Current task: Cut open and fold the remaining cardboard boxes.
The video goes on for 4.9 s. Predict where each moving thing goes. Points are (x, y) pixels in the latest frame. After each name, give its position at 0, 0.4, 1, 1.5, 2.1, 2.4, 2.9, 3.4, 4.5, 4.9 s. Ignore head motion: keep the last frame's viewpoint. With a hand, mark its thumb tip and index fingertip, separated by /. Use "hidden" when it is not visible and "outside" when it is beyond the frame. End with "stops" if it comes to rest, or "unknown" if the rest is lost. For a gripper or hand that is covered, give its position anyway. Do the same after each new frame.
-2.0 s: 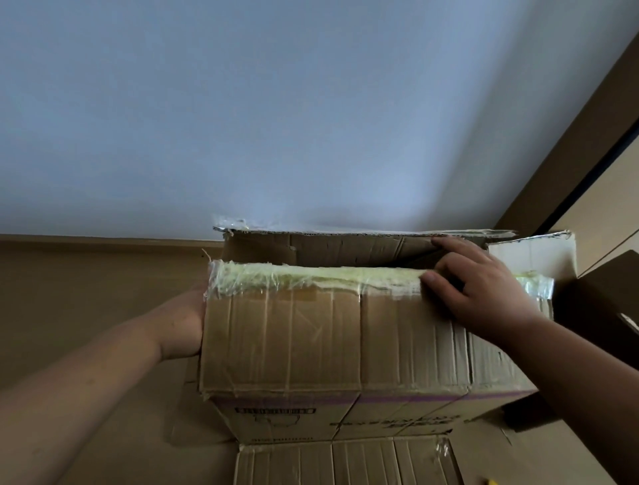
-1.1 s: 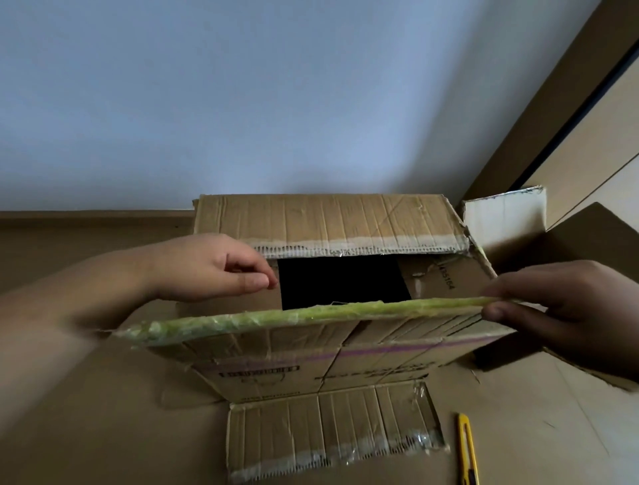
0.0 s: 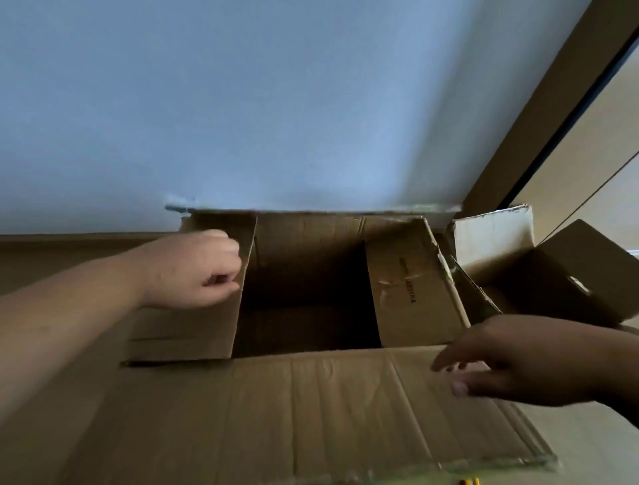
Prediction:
large cardboard box with purple stripe: (315, 320) (313, 325) (314, 304) (313, 299) (312, 262) (315, 282) (320, 305) (314, 311) (286, 320) (240, 323)
left hand: (243, 281)/(217, 285) (269, 327)/(256, 326) (207, 248)/(196, 266) (166, 227)/(153, 216) (146, 182)/(139, 196) (161, 247)/(146, 265) (161, 252)/(152, 215) (125, 255)/(129, 194) (66, 369)/(108, 303) (15, 390)/(49, 337)
right hand: (448, 386)/(423, 369) (364, 343)/(361, 337) (407, 291)/(403, 295) (453, 243)/(420, 198) (474, 214)/(459, 151) (454, 266)/(461, 205) (478, 277)/(478, 253) (456, 254)/(467, 210) (430, 377)/(421, 289) (364, 404)/(341, 331)

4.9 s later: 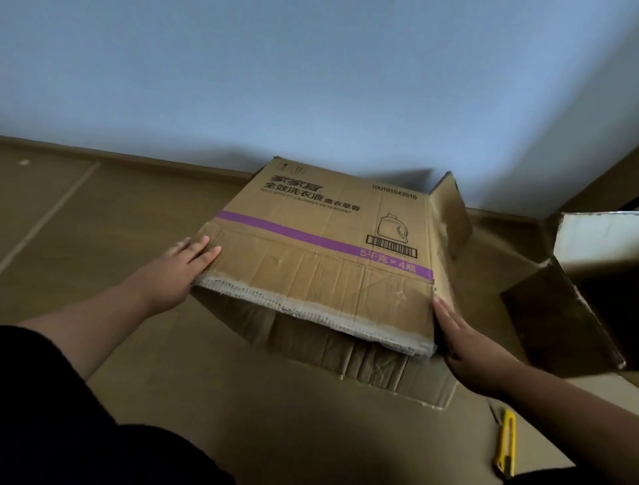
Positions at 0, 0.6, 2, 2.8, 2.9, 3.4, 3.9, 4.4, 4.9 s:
large cardboard box with purple stripe: (334, 265) (307, 288) (368, 301) (402, 321) stops
smaller cardboard box with white label: (584, 300) (584, 300) (584, 300) (584, 300) (584, 300) (584, 300) outside (510, 216) (412, 190)
left hand: (197, 272)/(215, 241) (174, 331)/(205, 309) (270, 335)/(259, 298) (337, 336)/(335, 302) (361, 333)/(361, 301) (449, 340)/(444, 323) (428, 337)/(427, 338) (392, 291)/(382, 293) (297, 225)/(326, 229)
right hand: (442, 351)/(436, 289) (391, 377)/(370, 344) (396, 411)/(410, 374) (481, 367)/(480, 331) (518, 342)/(516, 312) (574, 327)/(594, 316) outside outside (611, 234)/(602, 219)

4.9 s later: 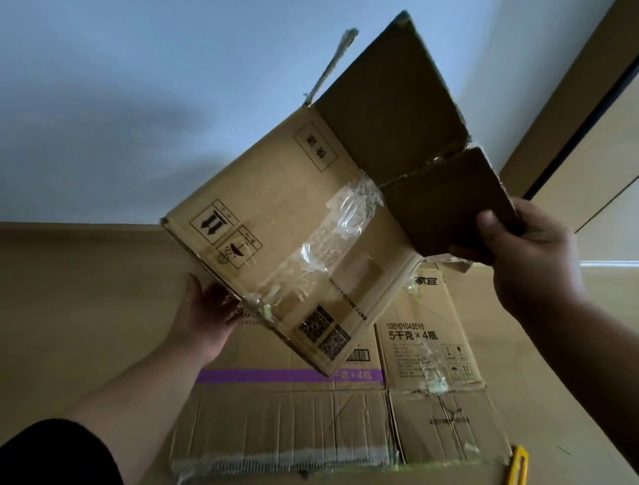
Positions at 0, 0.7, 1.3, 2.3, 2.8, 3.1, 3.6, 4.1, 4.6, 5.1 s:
smaller cardboard box with white label: (324, 215) (318, 231) (301, 220) (300, 312) (285, 341) (282, 368) (290, 362) (292, 355) stops
yellow utility knife: (517, 468) (517, 468) (517, 468) (517, 468) (517, 468) (517, 468) (517, 468) (517, 468) (517, 468) (534, 470)
left hand: (196, 270)/(236, 270) (213, 286)/(221, 276) (166, 245)/(194, 239) (233, 303)/(228, 278) (208, 322)/(211, 312) (211, 337)/(217, 341) (242, 334)/(229, 334) (329, 345)/(317, 306) (406, 370)/(395, 338) (401, 373)/(393, 351)
right hand: (489, 217)/(479, 204) (464, 203)/(452, 183) (451, 218)/(450, 194) (376, 353)/(375, 345) (386, 376)/(384, 379) (383, 394)/(383, 406) (388, 360)/(390, 363) (410, 381)/(420, 372) (526, 480)/outside (521, 484)/outside

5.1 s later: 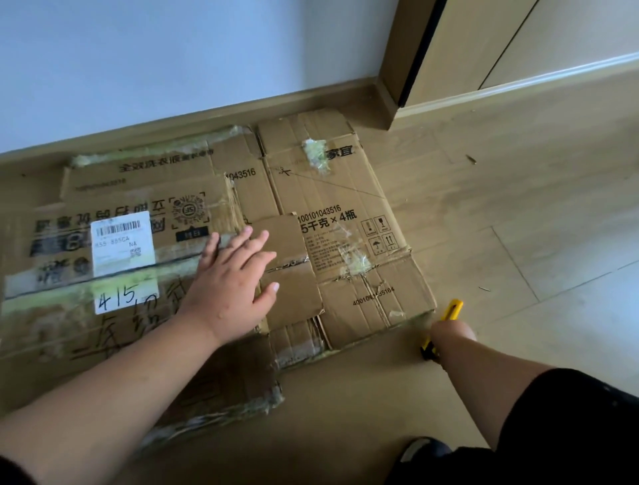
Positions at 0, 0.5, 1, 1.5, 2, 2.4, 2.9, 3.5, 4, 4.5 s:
yellow utility knife: (444, 325) (320, 219) (178, 289) (221, 243) (252, 250) (238, 245) (213, 256) (206, 287) (215, 302) (216, 306)
left hand: (277, 282)/(274, 256) (161, 288)/(157, 236) (136, 328)/(134, 271) (134, 334)/(137, 279) (173, 306)/(161, 266) (170, 306)/(158, 266) (170, 308)/(150, 258) (171, 307)/(155, 260) stops
right hand: (437, 335)/(435, 342) (334, 220)/(325, 217) (275, 288)/(250, 254) (292, 238)/(284, 244) (303, 248)/(308, 254) (292, 247)/(298, 253) (280, 262)/(285, 267) (283, 291)/(295, 295) (281, 312)/(294, 314) (285, 308)/(296, 315)

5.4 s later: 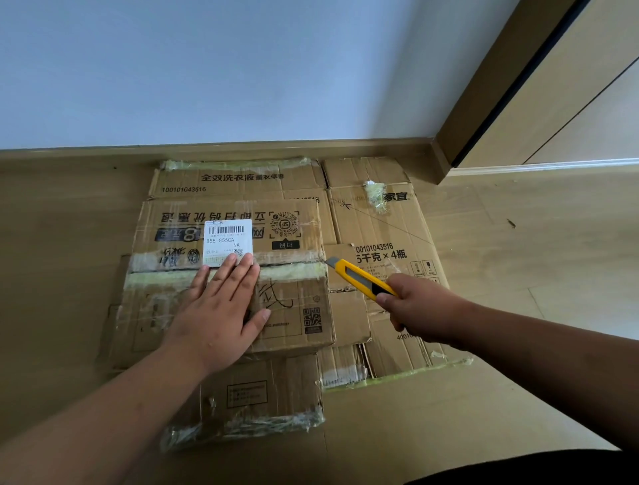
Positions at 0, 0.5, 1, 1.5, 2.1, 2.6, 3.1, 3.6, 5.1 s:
yellow utility knife: (367, 284) (368, 290) (365, 294) (372, 281) (205, 270) (128, 279) (119, 280) (113, 276) (101, 312)
left hand: (264, 307)/(252, 267) (267, 305)/(253, 264) (266, 306)/(253, 262) (252, 298)/(247, 255) (69, 316)/(62, 268) (95, 317)/(108, 276) (105, 307)/(119, 265) (123, 331)/(134, 276) (127, 339)/(136, 287)
right hand: (377, 294)/(384, 304) (374, 305)/(379, 312) (372, 309)/(378, 318) (381, 298)/(388, 307) (223, 283)/(223, 277) (127, 297)/(118, 256) (115, 294)/(115, 259) (113, 288)/(111, 275) (99, 345)/(118, 298)

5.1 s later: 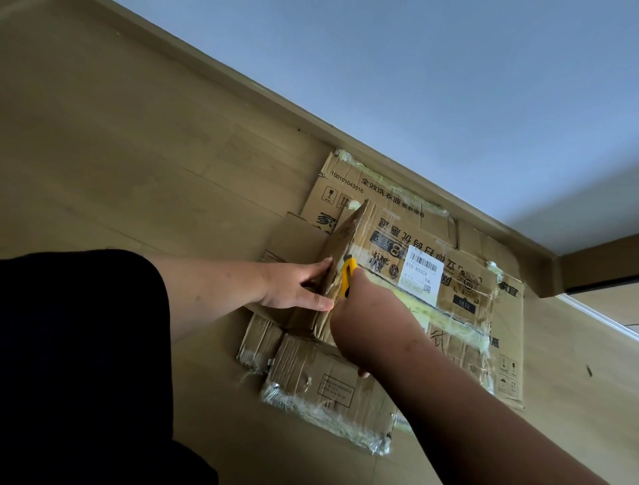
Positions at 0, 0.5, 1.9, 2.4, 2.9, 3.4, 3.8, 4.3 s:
yellow utility knife: (347, 278) (342, 291) (386, 271) (389, 269) (398, 272) (415, 285) (444, 305) (458, 313)
left hand: (334, 304)/(329, 257) (333, 306)/(326, 256) (348, 297)/(337, 255) (354, 285)/(335, 256) (360, 286)/(351, 233) (370, 290)/(366, 239) (367, 290)/(367, 240) (410, 317)/(409, 267)
right hand: (349, 307)/(354, 271) (343, 322)/(349, 282) (416, 295)/(397, 261) (431, 288)/(401, 259) (437, 291)/(411, 263) (454, 300)/(434, 281) (479, 321)/(461, 300) (492, 330)/(475, 312)

